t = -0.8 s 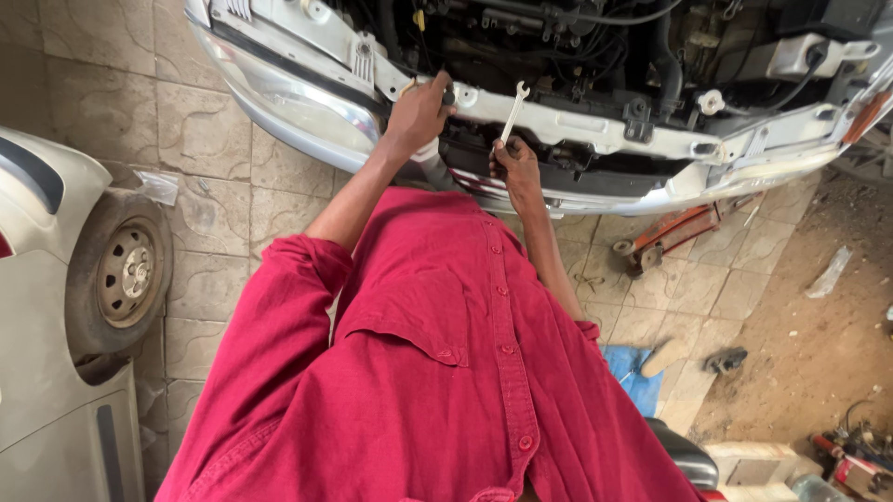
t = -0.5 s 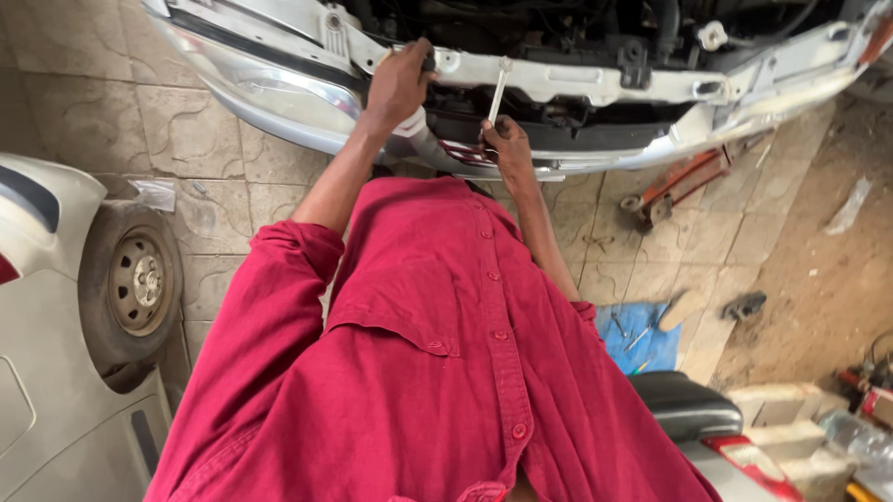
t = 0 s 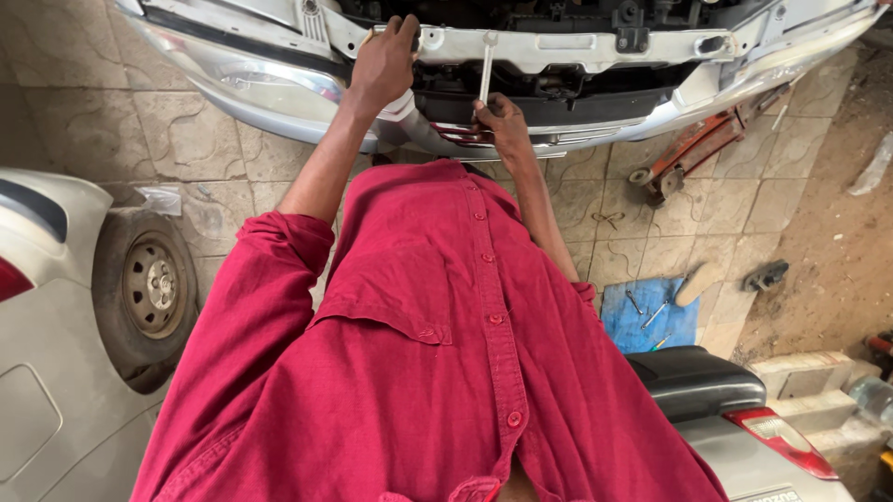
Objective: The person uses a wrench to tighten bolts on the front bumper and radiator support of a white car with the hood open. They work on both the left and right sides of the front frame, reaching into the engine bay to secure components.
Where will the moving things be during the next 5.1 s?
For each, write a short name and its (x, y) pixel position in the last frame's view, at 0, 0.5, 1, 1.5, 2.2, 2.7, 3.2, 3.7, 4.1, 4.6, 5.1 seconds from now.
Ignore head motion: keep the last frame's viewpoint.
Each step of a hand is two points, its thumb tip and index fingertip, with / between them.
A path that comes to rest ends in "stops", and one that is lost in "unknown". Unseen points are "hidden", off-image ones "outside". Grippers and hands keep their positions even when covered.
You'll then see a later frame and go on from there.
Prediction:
silver open-ended wrench: (486, 74) (480, 61) (427, 88) (426, 79) (439, 110) (454, 128) (371, 144) (278, 110) (241, 104) (259, 38) outside
left hand: (412, 57)/(413, 29) (353, 60)/(348, 35) (368, 49)/(365, 37) (367, 52)/(359, 35) (360, 58)/(357, 34) (350, 86)/(341, 54) (203, 187)/(188, 170) (102, 141)/(97, 130) (65, 91)/(72, 86) (117, 37)/(115, 27) outside
right hand: (477, 102)/(479, 107) (471, 92)/(475, 100) (445, 106)/(442, 109) (442, 99)/(441, 105) (443, 135)/(440, 138) (453, 150)/(451, 148) (370, 174)/(367, 173) (273, 139)/(272, 138) (237, 139)/(237, 138) (257, 78)/(257, 82) (292, 38)/(293, 38)

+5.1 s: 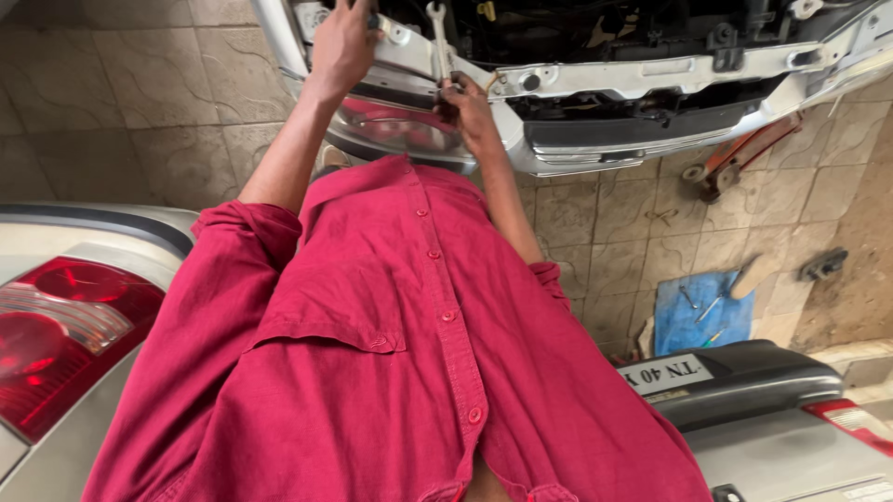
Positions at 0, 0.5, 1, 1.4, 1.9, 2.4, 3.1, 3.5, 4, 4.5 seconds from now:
silver open-ended wrench: (442, 49) (449, 34) (448, 38) (450, 46) (445, 43) (445, 44) (446, 45) (447, 50) (449, 50) (457, 84)
left hand: (377, 33)/outside (368, 20)/outside (364, 22)/outside (366, 23)/(357, 4) (363, 22)/(353, 2) (363, 23)/(353, 1) (365, 24)/(354, 2) (366, 27)/(360, 9) (365, 33)/outside (366, 17)/outside
right hand: (444, 86)/(443, 85) (441, 78)/(441, 72) (437, 76)/(436, 72) (442, 73)/(438, 77) (439, 73)/(434, 76) (438, 75)/(433, 78) (439, 76)/(434, 79) (441, 79)/(436, 82) (443, 84)/(441, 81) (464, 111)/(459, 111)

